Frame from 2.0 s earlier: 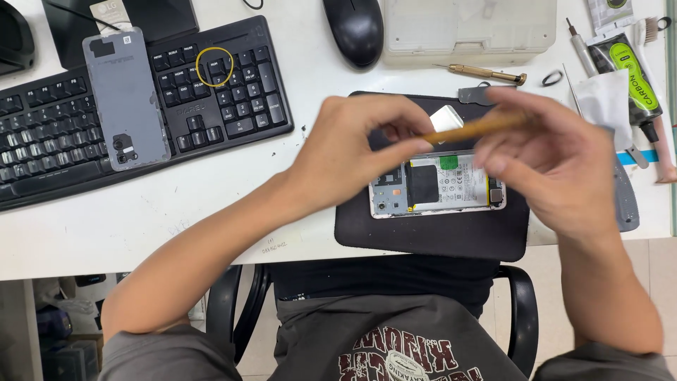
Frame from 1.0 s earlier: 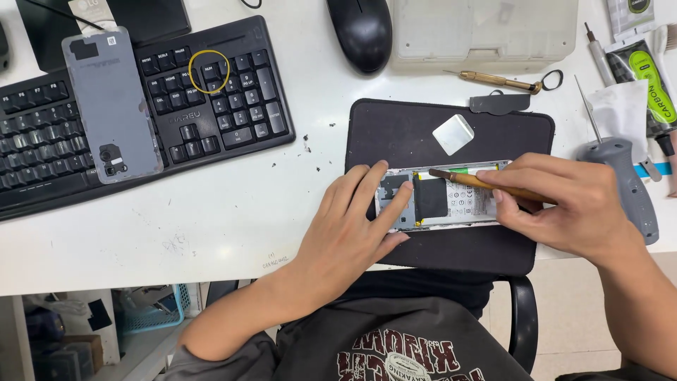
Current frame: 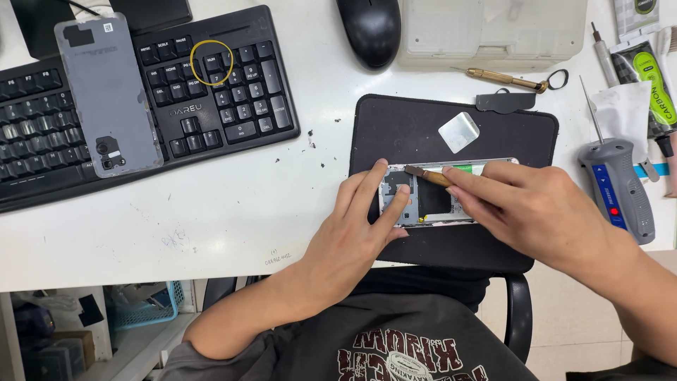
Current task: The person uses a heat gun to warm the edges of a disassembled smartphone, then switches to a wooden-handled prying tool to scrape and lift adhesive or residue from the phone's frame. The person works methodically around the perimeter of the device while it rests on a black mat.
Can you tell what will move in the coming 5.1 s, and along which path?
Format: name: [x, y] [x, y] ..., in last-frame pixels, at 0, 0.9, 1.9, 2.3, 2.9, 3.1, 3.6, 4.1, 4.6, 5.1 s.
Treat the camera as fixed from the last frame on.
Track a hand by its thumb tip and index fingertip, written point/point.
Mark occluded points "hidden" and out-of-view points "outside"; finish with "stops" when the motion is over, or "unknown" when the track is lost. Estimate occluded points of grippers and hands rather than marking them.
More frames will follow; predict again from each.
wooden-handled prying tool: [449, 182] [441, 185] [443, 181] [439, 183] [436, 181] [434, 180] [442, 182] [443, 182] [441, 182] [446, 179]
right hand: [459, 198]/[451, 175] [452, 205]/[441, 175] [452, 204]/[441, 172] [450, 199]/[442, 173] [445, 200]/[435, 171] [446, 200]/[433, 170] [453, 201]/[447, 175] [453, 202]/[444, 174] [452, 203]/[441, 175] [454, 196]/[452, 171]

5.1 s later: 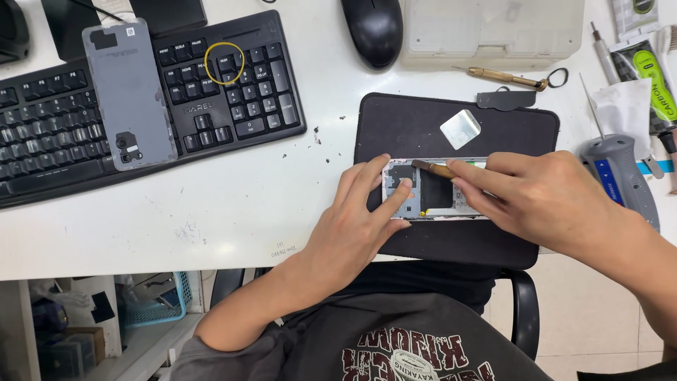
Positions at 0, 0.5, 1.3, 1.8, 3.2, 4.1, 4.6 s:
wooden-handled prying tool: [450, 173] [436, 174] [457, 163] [419, 153] [417, 157] [433, 133] [430, 133]
left hand: [405, 227]/[408, 184] [404, 225]/[409, 183] [403, 227]/[407, 184] [405, 225]/[412, 184] [406, 227]/[413, 183] [402, 226]/[410, 183] [402, 196]/[390, 156]
right hand: [458, 189]/[456, 164] [451, 190]/[441, 167] [469, 175]/[456, 156] [409, 171]/[402, 151] [414, 165]/[414, 153] [409, 143]/[416, 147] [406, 145]/[416, 148]

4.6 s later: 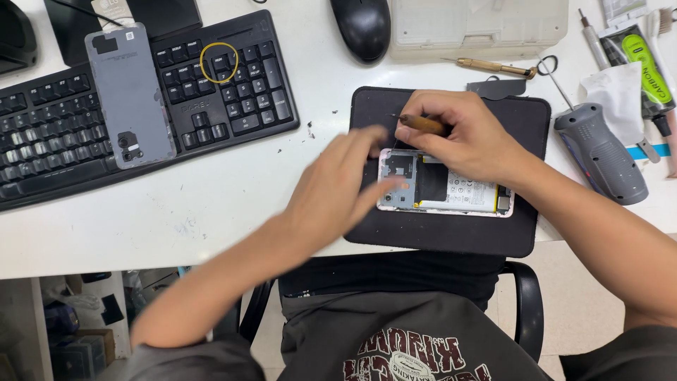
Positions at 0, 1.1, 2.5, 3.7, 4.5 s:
wooden-handled prying tool: [423, 124] [408, 161] [451, 164] [421, 167] [418, 167]
left hand: [396, 185]/[383, 146] [373, 127]/[370, 129] [401, 214]/[393, 171] [404, 220]/[396, 179] [404, 219]/[395, 180]
right hand: [400, 136]/[411, 139] [405, 167]/[393, 139] [468, 181]/[456, 155] [438, 186]/[422, 157] [442, 196]/[422, 161]

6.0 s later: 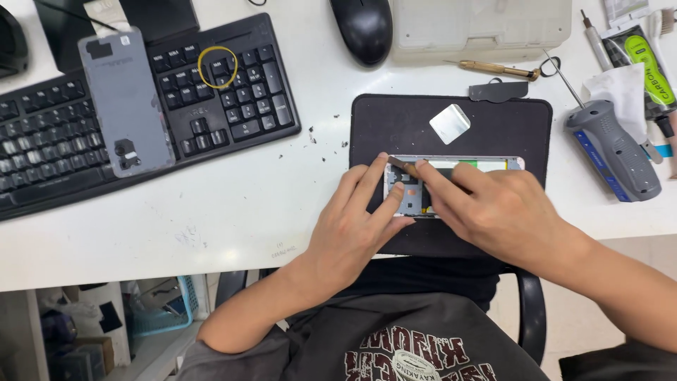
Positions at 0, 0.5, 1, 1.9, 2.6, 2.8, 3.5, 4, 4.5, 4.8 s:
wooden-handled prying tool: [418, 173] [435, 171] [433, 172] [454, 170] [453, 168] [431, 169] [426, 168] stops
opened smartphone: [453, 187] [454, 187] [455, 189] [454, 188] [453, 187] [451, 189] [453, 201] stops
left hand: [407, 223]/[399, 184] [407, 224]/[398, 185] [409, 224]/[400, 185] [408, 224]/[400, 185] [406, 223]/[399, 184] [405, 223]/[399, 184] [402, 221]/[399, 185] [400, 221]/[396, 187] [398, 220]/[396, 184] [388, 216]/[398, 188]
right hand: [438, 201]/[421, 164] [452, 194]/[436, 162] [452, 197]/[435, 163] [475, 198]/[452, 158] [478, 194]/[451, 160] [453, 194]/[432, 161] [460, 198]/[425, 155] [456, 196]/[424, 155] [463, 198]/[430, 155] [458, 194]/[427, 153]

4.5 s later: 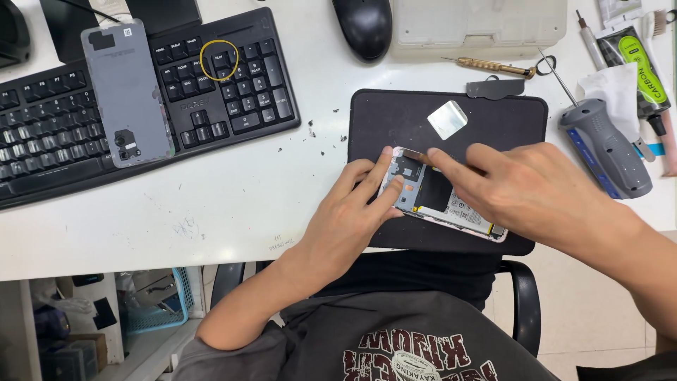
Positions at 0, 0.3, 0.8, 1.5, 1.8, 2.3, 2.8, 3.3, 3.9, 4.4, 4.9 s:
wooden-handled prying tool: [429, 160] [427, 159] [433, 161] [469, 140] [438, 142] [419, 162] [426, 137] [442, 122] [421, 164] [415, 164] [424, 153]
opened smartphone: [447, 195] [452, 195] [453, 201] [455, 208] [454, 206] [454, 203] [457, 203] [458, 202] [466, 190] stops
left hand: [400, 215]/[399, 179] [391, 211]/[400, 183] [375, 209]/[402, 185] [379, 205]/[406, 179] [394, 220]/[413, 185] [394, 218]/[412, 188] [395, 218]/[413, 188] [395, 214]/[414, 186] [426, 218]/[418, 190] [430, 222]/[417, 192] [432, 221]/[419, 188]
right hand: [465, 193]/[433, 150] [460, 190]/[430, 148] [458, 192]/[437, 149] [477, 154]/[480, 132] [424, 154]/[421, 136] [418, 156]/[429, 142] [425, 148]/[425, 137] [428, 136]/[432, 123] [413, 166]/[412, 152] [415, 174]/[420, 160] [419, 166]/[424, 153]

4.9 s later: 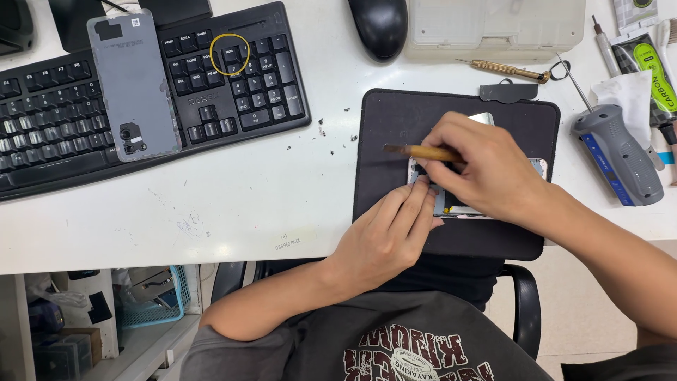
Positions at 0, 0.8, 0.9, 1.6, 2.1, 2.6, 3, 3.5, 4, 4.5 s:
wooden-handled prying tool: [429, 152] [420, 170] [433, 153] [419, 176] [428, 171] [429, 156] [413, 172] [428, 164] [426, 163] [414, 173]
right hand: [424, 165]/[429, 152] [423, 172]/[423, 157] [427, 160]/[428, 146] [412, 171]/[420, 156] [428, 184]/[430, 168] [420, 165]/[414, 156] [417, 178]/[424, 158] [431, 177]/[431, 162] [431, 171]/[417, 157] [425, 179]/[425, 156]

